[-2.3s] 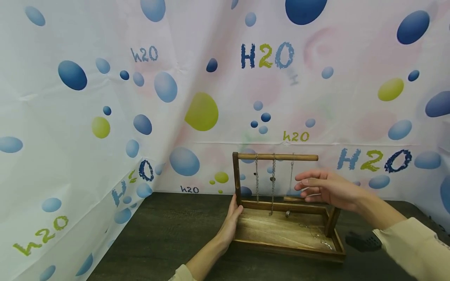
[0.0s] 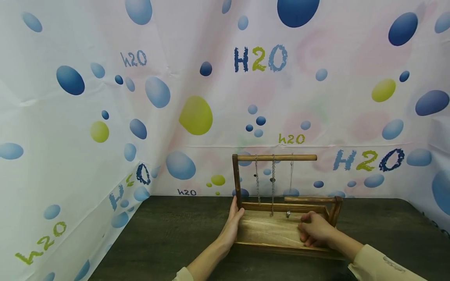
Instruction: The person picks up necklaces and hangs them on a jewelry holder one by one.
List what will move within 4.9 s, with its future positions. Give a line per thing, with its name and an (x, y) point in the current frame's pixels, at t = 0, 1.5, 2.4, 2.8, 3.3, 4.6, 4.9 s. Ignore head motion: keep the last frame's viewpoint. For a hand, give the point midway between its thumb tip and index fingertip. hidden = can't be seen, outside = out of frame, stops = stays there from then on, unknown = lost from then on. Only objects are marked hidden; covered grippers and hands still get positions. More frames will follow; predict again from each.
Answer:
right hand: (300, 224) (306, 230) (305, 232) (305, 232) (300, 229) (266, 212) (261, 203)

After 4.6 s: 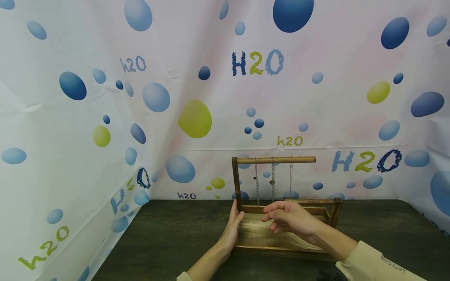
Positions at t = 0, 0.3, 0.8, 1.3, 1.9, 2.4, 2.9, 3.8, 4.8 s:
thin silver chain necklace: hidden (280, 228) (270, 211) (265, 198) (268, 189) (268, 182) (279, 180) (292, 175) (318, 171)
right hand: (265, 213) (260, 204) (256, 186) (254, 169) (257, 153) (258, 146) (263, 144) (281, 141) (308, 136)

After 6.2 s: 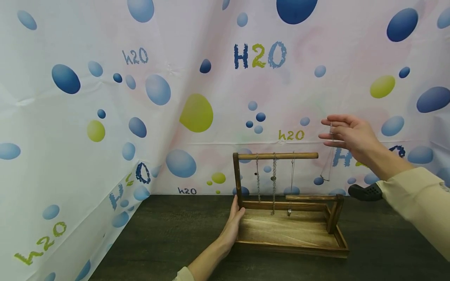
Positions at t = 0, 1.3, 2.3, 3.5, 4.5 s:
thin silver chain necklace: (328, 156) (314, 153) (318, 155) stops
right hand: (328, 122) (312, 124) (314, 126) (315, 126) (318, 127)

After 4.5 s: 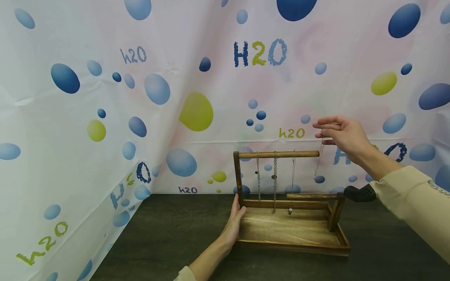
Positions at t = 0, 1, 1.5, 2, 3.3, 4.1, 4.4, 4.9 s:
thin silver chain necklace: (319, 155) (312, 164) (310, 162) (310, 163) (313, 174) (314, 180) stops
right hand: (319, 125) (309, 136) (307, 136) (308, 137) (311, 151) (310, 165) (309, 170) (309, 179)

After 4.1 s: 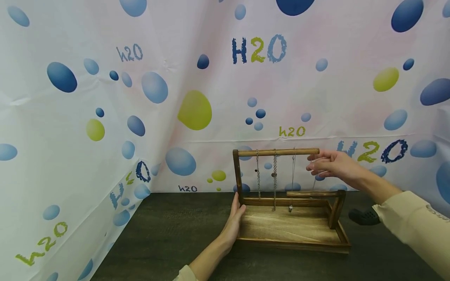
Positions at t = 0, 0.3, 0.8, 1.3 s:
right hand: (310, 163) (309, 168) (308, 177) (309, 179)

